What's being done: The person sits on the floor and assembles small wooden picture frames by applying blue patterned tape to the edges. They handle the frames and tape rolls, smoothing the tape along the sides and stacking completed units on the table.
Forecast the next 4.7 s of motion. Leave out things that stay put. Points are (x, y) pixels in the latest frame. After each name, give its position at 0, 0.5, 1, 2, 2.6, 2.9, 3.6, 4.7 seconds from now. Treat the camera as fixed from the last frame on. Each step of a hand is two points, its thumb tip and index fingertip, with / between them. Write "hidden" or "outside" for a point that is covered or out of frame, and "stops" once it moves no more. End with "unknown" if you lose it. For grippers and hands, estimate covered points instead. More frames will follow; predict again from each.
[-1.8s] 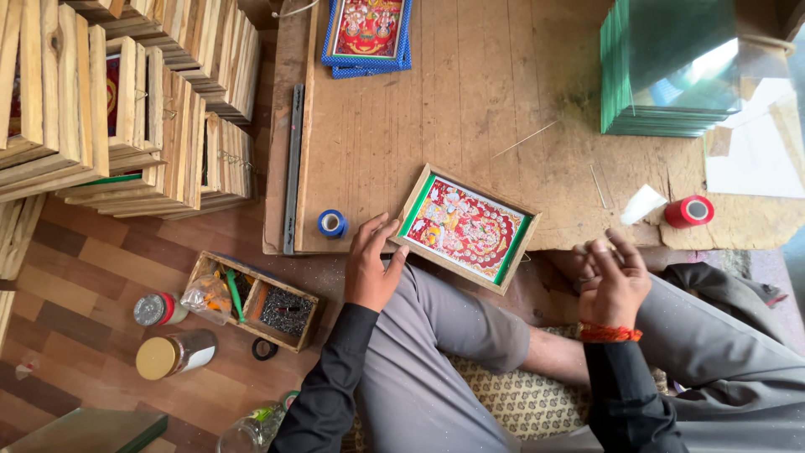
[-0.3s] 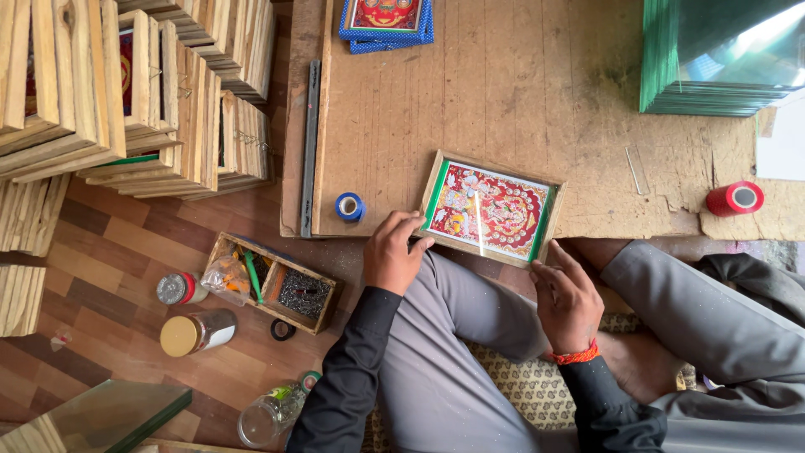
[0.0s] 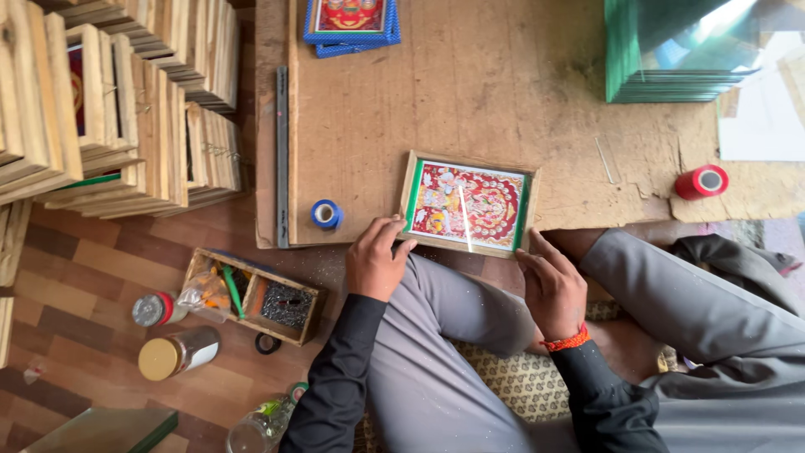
blue patterned tape roll: (326, 215) (326, 215) (326, 215) (485, 273) (506, 302) (526, 297) (529, 293) (516, 277)
left hand: (413, 242)/(401, 222) (417, 197)/(401, 166) (437, 159)/(436, 141) (481, 292)/(487, 237) (430, 249)/(423, 249) (381, 217)/(374, 221) (392, 214)/(384, 215) (394, 213)/(385, 215)
right hand: (525, 261)/(520, 250) (523, 262)/(521, 249) (508, 269)/(509, 259) (493, 284)/(490, 265) (498, 313)/(502, 290) (519, 310)/(520, 288) (520, 307)/(510, 271) (522, 306)/(513, 269)

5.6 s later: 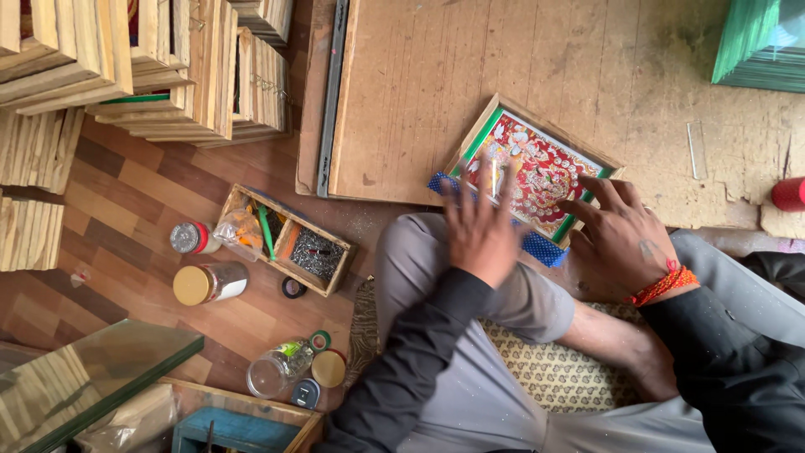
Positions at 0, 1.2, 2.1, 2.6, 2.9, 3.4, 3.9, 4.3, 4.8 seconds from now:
small wooden picture frame with red deity print: (531, 176) (564, 197) (563, 199) (564, 200) (563, 200) (564, 206) (562, 201) (565, 203) (575, 204)
blue patterned tape roll: (551, 254) (617, 265) (614, 266) (623, 262) (621, 264) (619, 268) (619, 268) (619, 268) (656, 267)
left hand: (528, 223)/(511, 159) (503, 232)/(506, 190) (500, 237)/(502, 193) (487, 244)/(505, 195) (480, 239)/(504, 196) (472, 235)/(500, 199) (471, 233)/(503, 200) (484, 233)/(504, 195) (501, 219)/(509, 195)
right hand: (574, 237)/(561, 201) (603, 245)/(595, 199) (598, 261)/(601, 212) (604, 268)/(599, 210) (576, 263)/(583, 216) (497, 240)/(500, 161) (552, 260)/(567, 184) (534, 307)/(540, 272) (598, 234)/(584, 224)

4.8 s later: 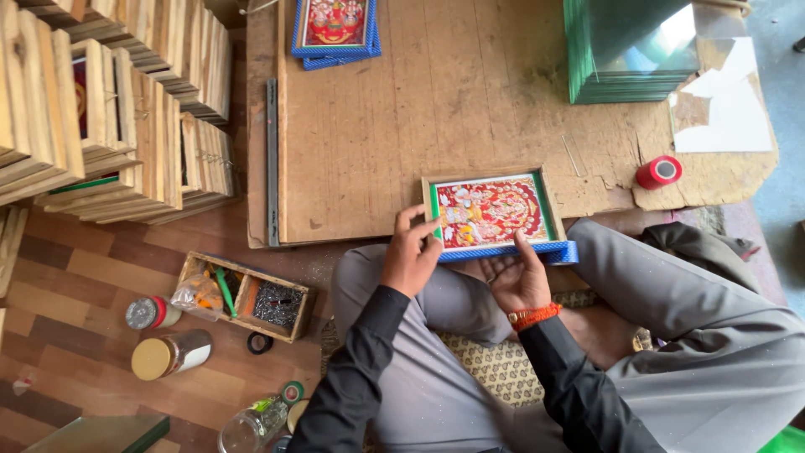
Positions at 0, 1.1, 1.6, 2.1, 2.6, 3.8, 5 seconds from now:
small wooden picture frame with red deity print: (491, 214) (434, 275) (419, 283) (466, 277) (472, 288) (472, 309) (486, 289)
blue patterned tape roll: (565, 253) (372, 242) (337, 268) (377, 251) (378, 251) (371, 252) (423, 248)
left hand: (436, 238)/(439, 217) (389, 254)/(382, 243) (353, 270)/(363, 238) (427, 276)/(379, 222) (430, 274)/(375, 222) (403, 279)/(368, 223) (468, 292)/(419, 201)
right hand: (520, 237)/(510, 232) (454, 294)/(455, 274) (453, 302)/(451, 286) (434, 292)/(427, 244) (412, 276)/(403, 249) (564, 354)/(566, 304) (483, 317)/(501, 275)

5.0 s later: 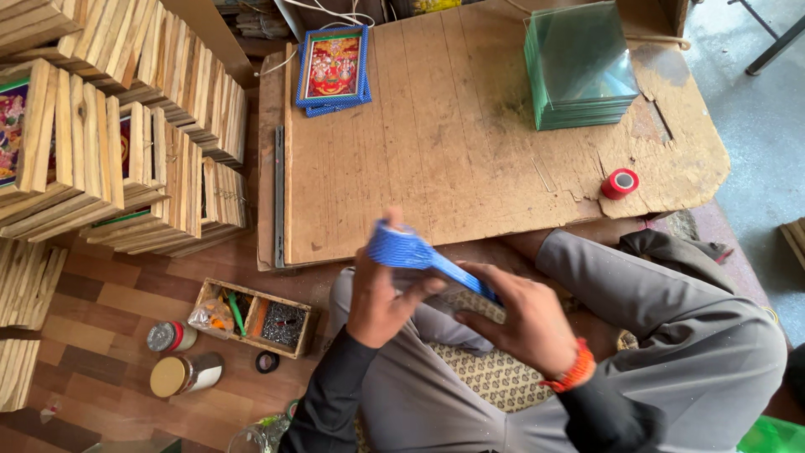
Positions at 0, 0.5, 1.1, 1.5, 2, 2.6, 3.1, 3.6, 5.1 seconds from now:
small wooden picture frame with red deity print: (459, 287) (478, 279) (475, 275) (488, 273) (503, 269) (498, 269) (496, 271) (475, 275) (479, 287)
blue patterned tape roll: (394, 245) (463, 227) (387, 213) (404, 213) (441, 200) (443, 196) (432, 200) (415, 217) (396, 246)
left hand: (443, 290)/(396, 212) (475, 283)/(458, 217) (425, 220)/(385, 185) (445, 221)/(400, 180) (482, 213)/(444, 166) (470, 206)/(442, 162) (481, 225)/(438, 169) (460, 230)/(420, 190) (445, 261)/(404, 217)
right hand: (461, 315)/(473, 276) (465, 290)/(469, 271) (492, 280)/(499, 260) (507, 283)/(515, 263) (574, 254)/(566, 246) (504, 242)/(497, 206) (518, 233)/(525, 239) (498, 264)/(471, 229) (525, 185)/(542, 134)

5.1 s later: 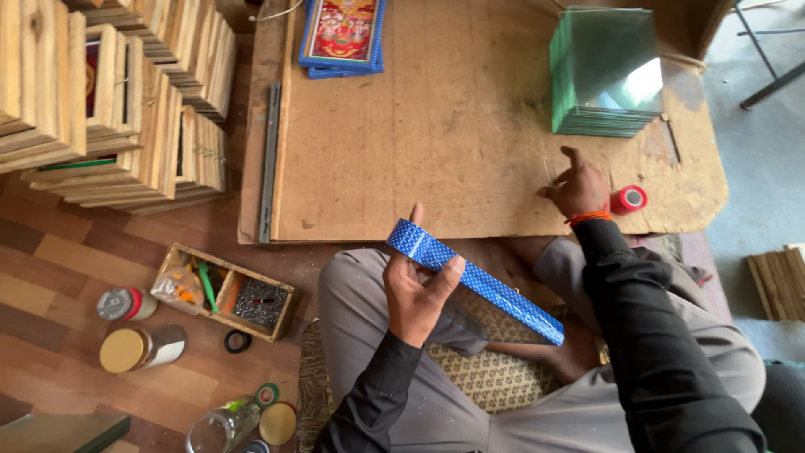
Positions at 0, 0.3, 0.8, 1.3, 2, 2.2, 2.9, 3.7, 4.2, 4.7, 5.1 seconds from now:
blue patterned tape roll: (406, 238) (412, 237) (425, 233) (426, 235) (426, 235) (424, 238) (423, 239) (421, 235) (414, 238) (411, 243) (408, 248)
narrow clear glass strip: (551, 174) (550, 194) (549, 238) (548, 303) (546, 299) (565, 288) (534, 271) hidden hidden hidden hidden
left hand: (459, 261)/(416, 207) (461, 262)/(423, 207) (478, 260)/(437, 203) (480, 263)/(439, 206) (480, 265)/(439, 207) (480, 266)/(436, 208) (476, 267)/(436, 209) (472, 260)/(434, 204) (466, 263)/(427, 209) (462, 266)/(422, 213) (462, 273)/(421, 218)
right hand: (533, 188)/(559, 138) (554, 202)/(574, 163) (570, 287)/(577, 248) (564, 287)/(584, 255) (569, 281)/(608, 264) (584, 280)/(624, 257) (540, 282)/(555, 244) (578, 318)/(575, 300) (519, 330)/(523, 302) (534, 342)/(548, 321) (499, 325)/(499, 286)

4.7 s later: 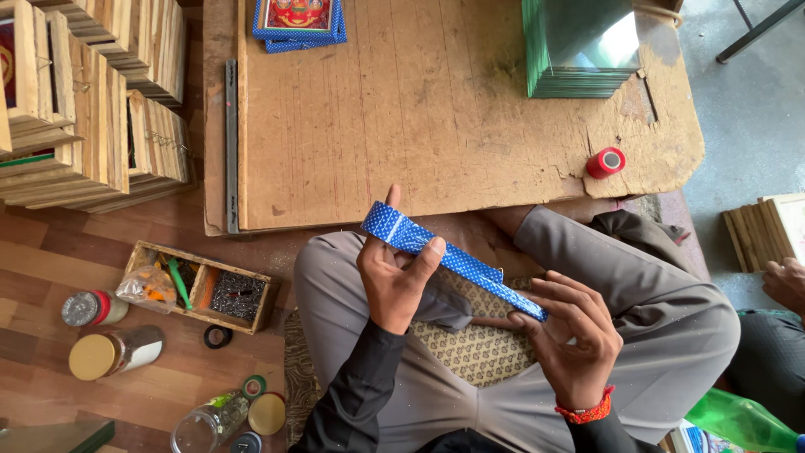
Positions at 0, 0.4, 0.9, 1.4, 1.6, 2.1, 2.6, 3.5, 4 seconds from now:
small wooden picture frame with red deity print: (472, 273) (455, 270) (452, 277) (458, 280) (466, 282) (480, 292) (475, 300) (470, 302) (471, 306)
blue patterned tape roll: (384, 221) (381, 227) (386, 242) (386, 242) (398, 235) (400, 272) (402, 281) (390, 282) (389, 281)
left hand: (438, 241)/(394, 189) (439, 249)/(393, 194) (448, 282)/(385, 208) (448, 284)/(385, 206) (452, 280)/(405, 200) (469, 312)/(410, 233) (470, 323)/(410, 245) (456, 326)/(394, 245) (452, 328)/(398, 246)
right hand: (515, 312)/(528, 291) (479, 299)/(476, 259) (460, 295)/(440, 254) (470, 302)/(470, 274) (478, 303)/(490, 278) (507, 301)/(525, 284) (510, 314)/(519, 288) (495, 320)/(517, 304) (526, 314)/(556, 264)

